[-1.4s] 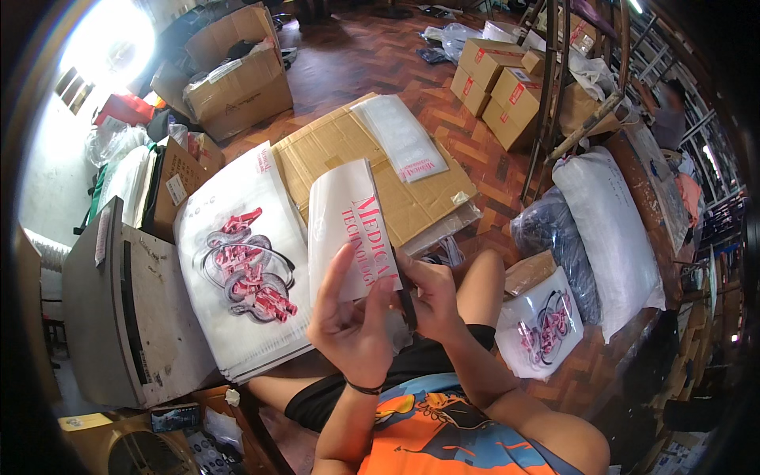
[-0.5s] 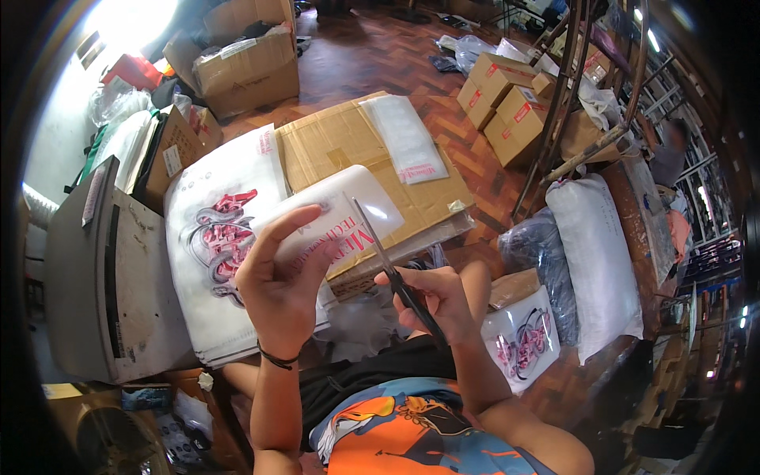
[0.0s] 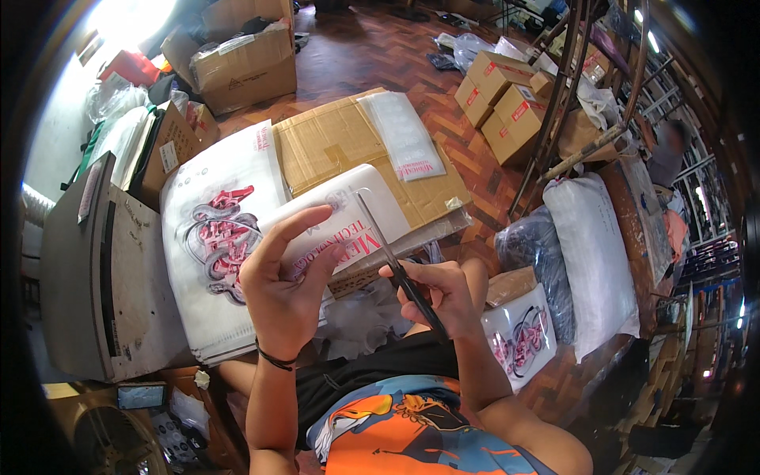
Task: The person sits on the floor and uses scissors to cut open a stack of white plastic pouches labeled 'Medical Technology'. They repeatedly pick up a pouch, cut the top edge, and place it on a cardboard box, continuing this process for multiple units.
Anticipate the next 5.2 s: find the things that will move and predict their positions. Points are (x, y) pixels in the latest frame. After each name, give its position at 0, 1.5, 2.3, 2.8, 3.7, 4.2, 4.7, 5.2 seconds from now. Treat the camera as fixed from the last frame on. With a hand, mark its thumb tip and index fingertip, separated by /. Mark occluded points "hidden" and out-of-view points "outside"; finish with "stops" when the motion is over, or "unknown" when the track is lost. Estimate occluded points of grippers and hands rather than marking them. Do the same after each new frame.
black-handled scissors: (395, 266) (398, 280) (419, 307) (417, 304) (411, 300) (414, 301) (416, 298) (421, 301)
translucent sheet with red lettering: (341, 243) (325, 251) (346, 300) (346, 294) (342, 295) (348, 297) (365, 298) (357, 298)
left hand: (338, 251)/(324, 211) (325, 251)/(309, 204) (340, 297)/(361, 246) (341, 294)/(359, 244) (339, 291)/(357, 240) (348, 300)/(363, 249) (361, 301)/(376, 250) (356, 296)/(365, 245)
right hand: (395, 312)/(385, 268) (404, 329)/(384, 294) (441, 338)/(417, 305) (437, 334)/(416, 300) (432, 328)/(413, 296) (436, 324)/(415, 295) (434, 324)/(413, 294) (443, 323)/(423, 295)

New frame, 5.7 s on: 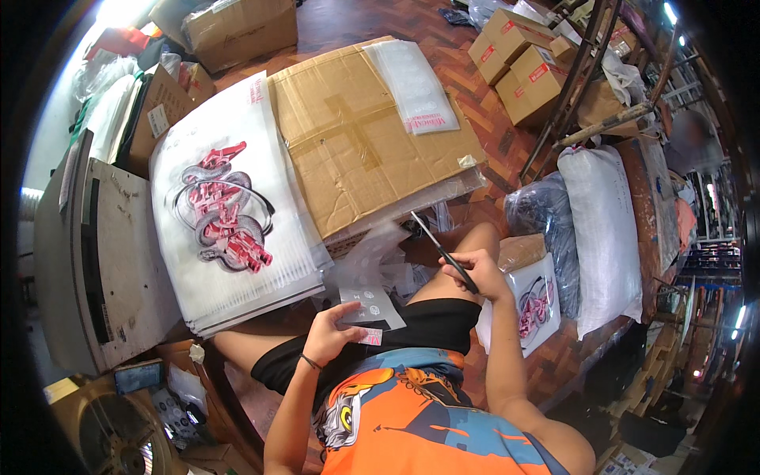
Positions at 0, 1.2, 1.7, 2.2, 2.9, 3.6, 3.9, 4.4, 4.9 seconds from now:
black-handled scissors: (445, 255) (437, 246) (429, 244) (435, 233) (433, 222) (435, 223) (435, 223) (483, 211) (469, 175)
translucent sheet with red lettering: (363, 335) (254, 212) (67, 180) hidden hidden hidden hidden hidden hidden
translucent sheet with red lettering: (427, 121) (427, 121) (427, 121) (427, 121) (426, 122) (423, 116) (430, 116) (435, 186) (409, 212)
left hand: (362, 333)/(361, 305) (246, 230)/(245, 223) (58, 178)/(57, 180) (239, 133)/(245, 114) (432, 132)/(438, 112) (429, 116)/(437, 106) (438, 117)/(441, 117) (432, 169)/(440, 164) (407, 183)/(439, 145)
right hand: (444, 270)/(442, 264) (428, 256)/(430, 249) (422, 255)/(424, 249) (427, 245)/(435, 234) (427, 226)/(430, 222) (428, 227)/(426, 225) (426, 225)/(426, 221) (456, 218)/(471, 204) (428, 215)/(441, 187)

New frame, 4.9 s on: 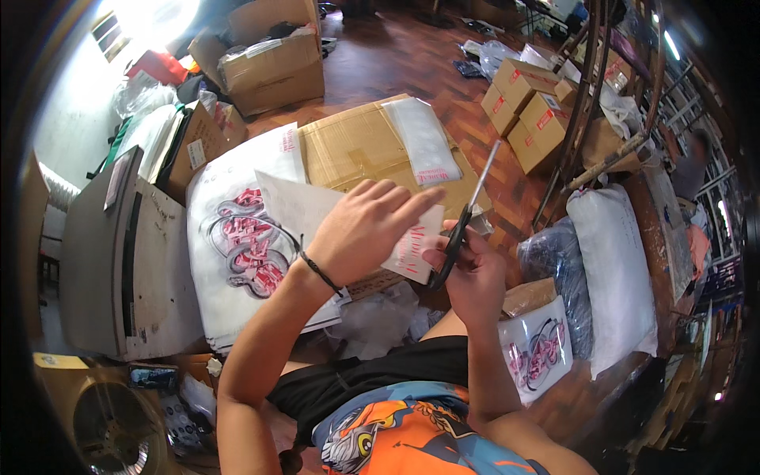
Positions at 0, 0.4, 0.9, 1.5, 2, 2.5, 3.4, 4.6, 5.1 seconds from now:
black-handled scissors: (464, 217) (425, 211) (403, 208) (372, 288) (373, 285) (372, 280) (369, 282) (355, 282) (368, 287)
translucent sheet with red lettering: (412, 247) (388, 246) (361, 243) (326, 219) (328, 217) (330, 220) (326, 233) (290, 262) (302, 269)
left hand: (412, 224)/(436, 192) (366, 308)/(358, 289) (364, 272)/(350, 240) (343, 256)/(334, 232) (347, 255)/(337, 233) (349, 257)/(320, 223) (344, 271)/(308, 235) (285, 265)/(268, 255) (307, 272)/(291, 244)
right hand: (430, 252)/(442, 229) (397, 243)/(403, 229) (376, 251)/(382, 231) (357, 321)/(359, 288) (360, 320)/(365, 283) (362, 316)/(366, 285) (353, 310)/(359, 273) (355, 324)/(355, 290) (373, 325)/(363, 294)

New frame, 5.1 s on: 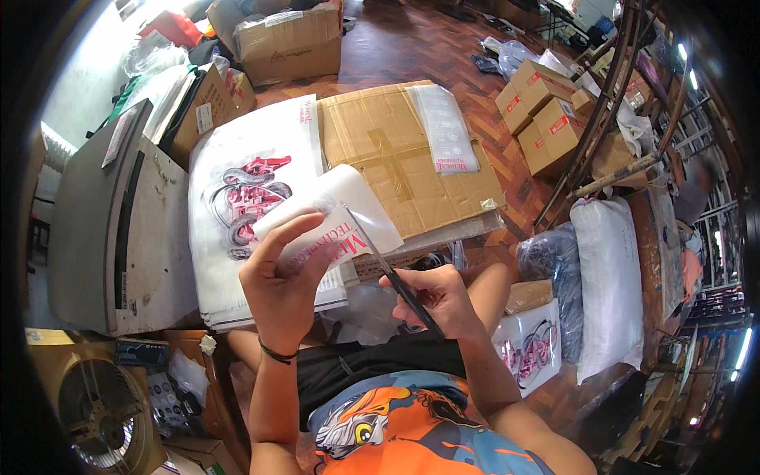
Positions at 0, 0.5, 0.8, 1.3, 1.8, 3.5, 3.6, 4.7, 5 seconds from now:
black-handled scissors: (389, 272) (390, 273) (390, 272) (402, 296) (402, 297) (401, 296) (401, 296) (382, 257) (371, 254)
translucent sheet with red lettering: (329, 247) (329, 249) (332, 251) (325, 284) (330, 287) (350, 297) (350, 297) (345, 256) (325, 276)
left hand: (332, 251)/(318, 219) (334, 254)/(318, 224) (337, 253)/(317, 220) (330, 281)/(331, 237) (334, 287)/(340, 242) (355, 297)/(361, 251) (353, 295)/(361, 250) (334, 264)/(319, 247) (334, 278)/(316, 265)
right hand: (392, 312)/(383, 279) (391, 312)/(386, 282) (388, 311)/(388, 282) (422, 331)/(406, 298) (421, 331)/(407, 300) (414, 326)/(403, 298) (415, 327)/(404, 299) (364, 286)/(370, 266) (350, 285)/(357, 266)

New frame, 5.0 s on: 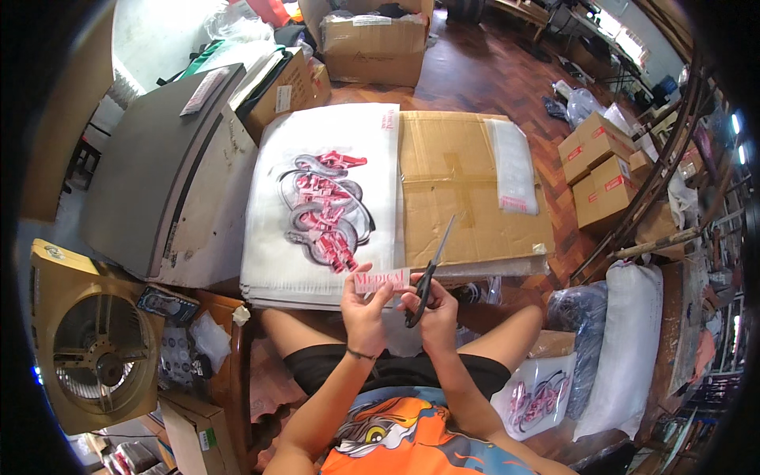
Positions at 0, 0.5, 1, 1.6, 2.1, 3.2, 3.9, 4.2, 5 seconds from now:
black-handled scissors: (430, 270) (450, 257) (460, 304) (477, 292) (470, 279) (461, 272) (492, 291) (493, 292) (493, 285)
translucent sheet with red lettering: (381, 280) (319, 214) (193, 91) hidden hidden hidden hidden hidden hidden
translucent sheet with red lettering: (514, 203) (514, 203) (514, 203) (514, 203) (511, 199) (499, 142) (468, 268) stops
left hand: (390, 284)/(376, 267) (325, 209)/(331, 200) (195, 81)/(190, 83) (385, 115)/(392, 100) (526, 216)/(512, 182) (488, 151)/(490, 149) (460, 289)/(461, 284) (459, 290)/(460, 285) (445, 281)/(437, 279)
right hand: (404, 294)/(413, 278) (429, 278)/(437, 257) (448, 319)/(455, 306) (463, 295)/(474, 286) (455, 284)/(463, 282) (456, 280)/(462, 275) (479, 290)/(480, 288) (483, 289)/(485, 286) (484, 279)/(491, 277)

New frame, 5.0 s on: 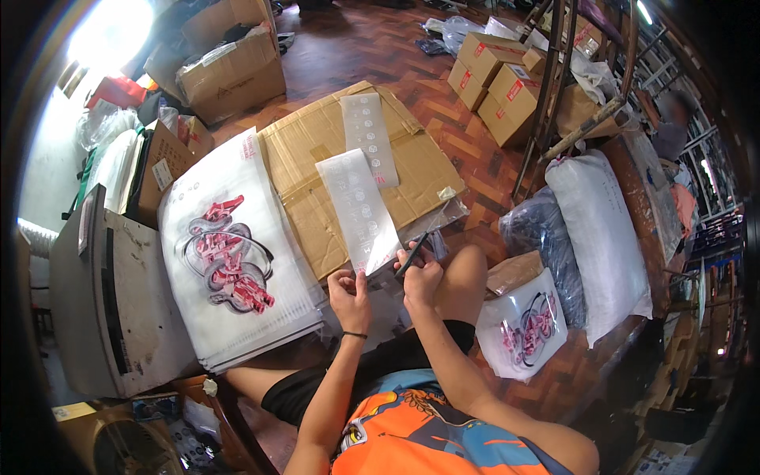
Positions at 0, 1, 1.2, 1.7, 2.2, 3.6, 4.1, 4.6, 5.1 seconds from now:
black-handled scissors: (414, 252) (372, 230) (340, 293) (303, 322) (293, 317) (303, 304) (303, 307) (316, 312) (310, 292)
translucent sheet with red lettering: (375, 253) (283, 263) (266, 258) (221, 280) (219, 277) (229, 277) (238, 280) (259, 283) (265, 294)
left hand: (363, 272)/(355, 274) (282, 284)/(265, 255) (253, 269)/(246, 246) (225, 296)/(208, 275) (241, 300)/(223, 284) (261, 306)/(229, 283) (270, 310)/(237, 286) (283, 316)/(251, 291) (288, 329)/(258, 302)
right hand: (402, 251)/(409, 245) (360, 279)/(355, 249) (343, 332)/(327, 298) (305, 369)/(301, 334) (293, 364)/(288, 323) (300, 352)/(295, 310) (296, 345)/(288, 299) (299, 335)/(291, 287) (302, 333)/(293, 281)

